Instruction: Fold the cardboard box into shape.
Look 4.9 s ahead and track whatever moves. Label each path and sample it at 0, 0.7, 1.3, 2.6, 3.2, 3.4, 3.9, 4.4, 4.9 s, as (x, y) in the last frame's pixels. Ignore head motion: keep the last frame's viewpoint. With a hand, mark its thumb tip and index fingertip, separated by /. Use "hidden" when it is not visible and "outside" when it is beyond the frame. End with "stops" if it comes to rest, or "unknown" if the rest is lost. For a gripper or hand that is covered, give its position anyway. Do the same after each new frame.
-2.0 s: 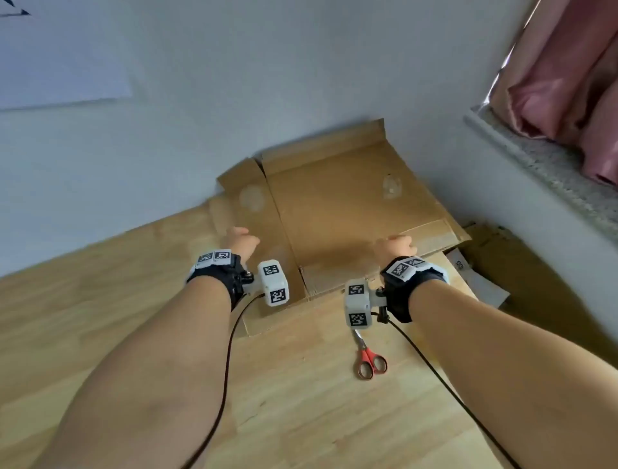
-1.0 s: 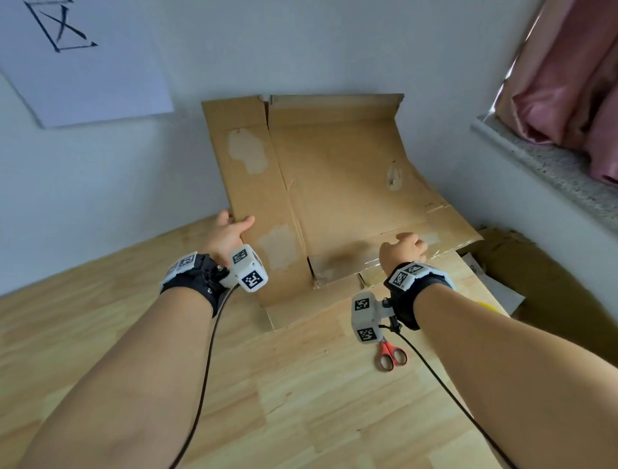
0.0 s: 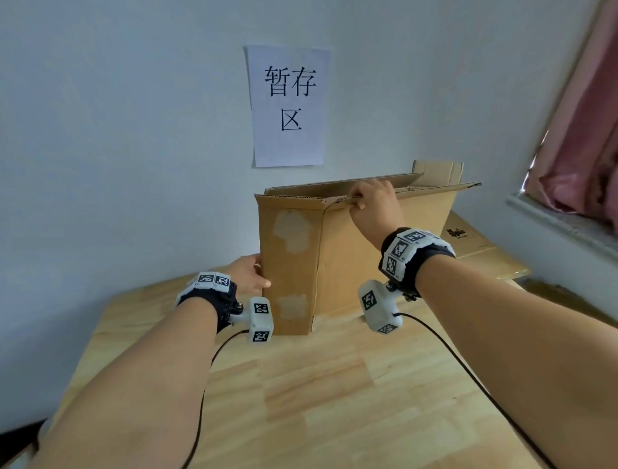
brown cardboard box: (346, 251) (335, 260) (326, 269) (381, 292) (392, 293) (392, 294) (393, 293) (386, 301) (384, 300)
left hand: (267, 287)/(271, 266) (280, 198)/(270, 206) (283, 227)/(272, 229) (331, 241)/(331, 209) (398, 258)/(382, 246) (401, 257)/(385, 242) (398, 261)/(385, 256) (395, 273)/(388, 283) (396, 269)/(391, 273)
right hand: (360, 203)/(349, 197) (352, 223)/(336, 223) (368, 240)/(345, 233) (435, 272)/(427, 269) (465, 236)/(462, 227) (457, 227)/(459, 224) (473, 208)/(434, 233) (476, 235)/(432, 261) (473, 249)/(448, 271)

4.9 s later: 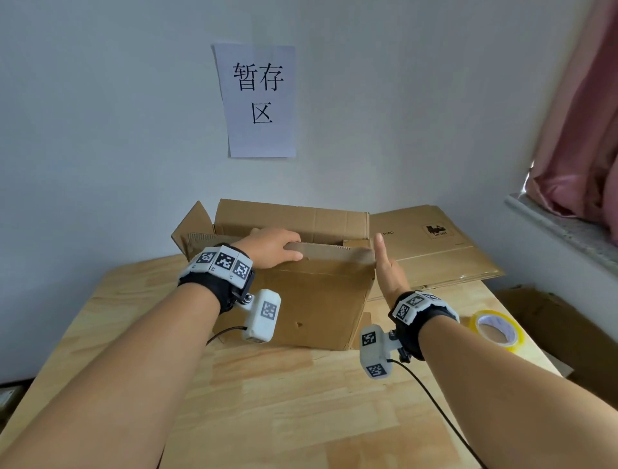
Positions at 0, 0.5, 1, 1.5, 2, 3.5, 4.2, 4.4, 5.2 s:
brown cardboard box: (292, 278) (286, 280) (280, 276) (280, 278) (275, 283) (264, 289) (271, 281) (264, 277) (269, 277)
left hand: (303, 250)/(297, 254) (291, 253)/(298, 242) (284, 252)/(290, 229) (212, 226)/(215, 216) (219, 251)/(224, 241) (191, 236)/(186, 234) (191, 244)/(202, 255) (188, 242)/(199, 249) (205, 316)/(211, 318)
right hand: (378, 237)/(370, 259) (351, 258)/(338, 230) (288, 271)/(302, 241) (288, 269)/(302, 240) (279, 262)/(291, 237) (240, 284)/(253, 245) (185, 288)/(197, 245) (179, 283)/(194, 239) (199, 270)/(203, 234)

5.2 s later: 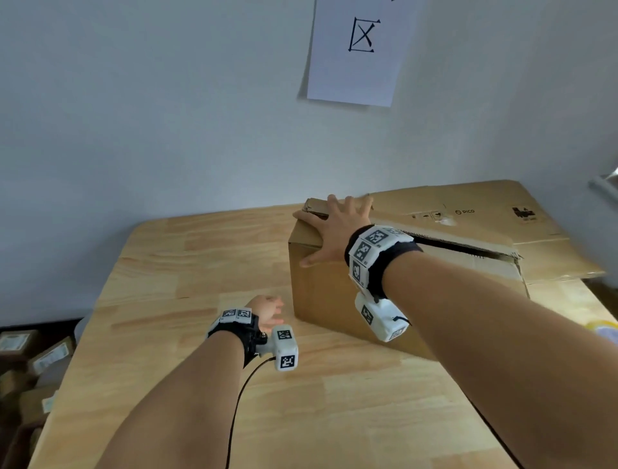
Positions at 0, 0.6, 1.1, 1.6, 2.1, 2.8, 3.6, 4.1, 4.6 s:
brown cardboard box: (396, 280) (391, 277) (366, 230) (407, 253) (391, 241) (447, 269) (398, 295) (406, 302) (407, 307)
left hand: (280, 305)/(283, 305) (292, 279)/(293, 291) (239, 214)/(255, 233) (260, 186)/(268, 197) (287, 144)/(279, 152) (532, 222)/(504, 161) (505, 301)/(497, 251) (512, 293)/(498, 243) (443, 309)/(443, 253)
right hand: (299, 261)/(296, 209) (301, 231)/(315, 175) (318, 165)/(358, 101) (444, 157)/(479, 96) (506, 176)/(493, 180) (528, 284)/(513, 291) (517, 306)/(501, 306) (530, 236)/(517, 251) (524, 257)/(507, 256)

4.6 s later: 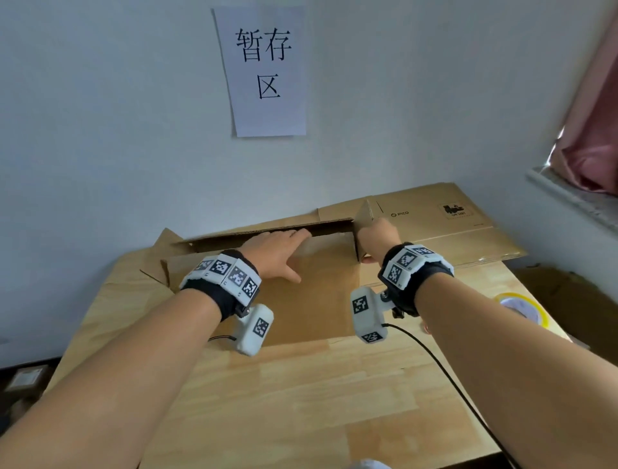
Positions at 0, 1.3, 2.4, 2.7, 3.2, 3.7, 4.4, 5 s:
brown cardboard box: (280, 280) (277, 270) (284, 270) (285, 268) (283, 266) (273, 271) (274, 277) (270, 276)
left hand: (303, 278)/(308, 237) (309, 275)/(305, 268) (290, 233)/(306, 205) (294, 231)/(307, 203) (285, 224)/(303, 201) (205, 236)/(225, 207) (249, 278)/(240, 251) (246, 273)/(252, 262)
right hand: (364, 233)/(364, 236) (354, 254)/(357, 264) (337, 247)/(351, 225) (330, 246)/(348, 227) (337, 244)/(339, 224) (347, 254)/(334, 228) (354, 261)/(335, 234) (338, 228)/(338, 226)

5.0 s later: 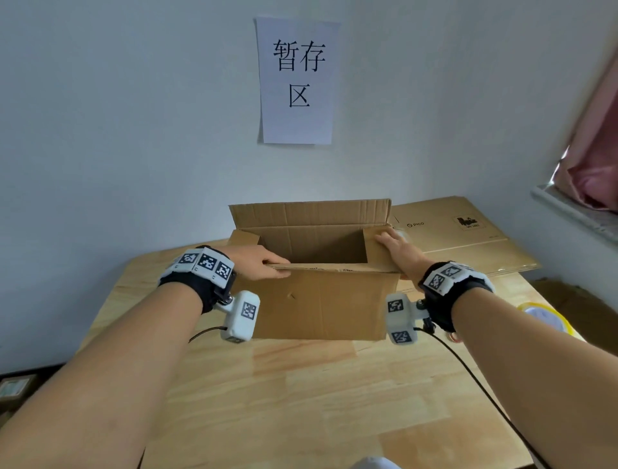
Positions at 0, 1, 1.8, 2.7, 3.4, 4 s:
left hand: (290, 273)/(292, 264) (295, 243)/(281, 239) (299, 245)/(288, 205) (245, 235)/(226, 233) (245, 239)/(235, 230) (339, 279)/(331, 234)
right hand: (381, 232)/(376, 231) (382, 238)/(379, 233) (372, 233)/(379, 212) (377, 239)/(376, 225) stops

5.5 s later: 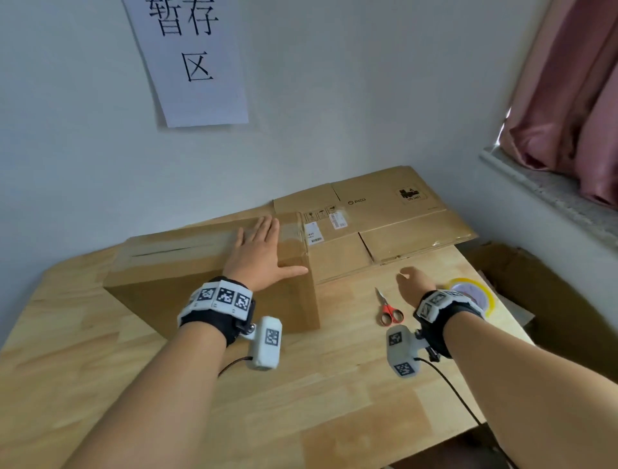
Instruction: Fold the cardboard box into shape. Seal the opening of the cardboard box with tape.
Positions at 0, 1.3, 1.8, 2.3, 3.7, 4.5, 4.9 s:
brown cardboard box: (222, 276) (226, 280) (210, 284) (214, 288) (201, 290) (199, 289) (209, 289)
yellow tape roll: (469, 298) (392, 252) (284, 220) (287, 221) (214, 236) (187, 239) (189, 239)
left hand: (309, 268)/(276, 217) (307, 271)/(275, 219) (296, 269)/(278, 221) (223, 285)/(215, 226) (165, 290)/(170, 241) (156, 276)/(168, 243) (112, 251)/(116, 241)
right hand: (400, 276)/(401, 274) (415, 227)/(412, 228) (286, 170)/(295, 177) (281, 173)/(289, 180) (187, 192)/(197, 211) (142, 205)/(154, 219) (152, 200)/(165, 222)

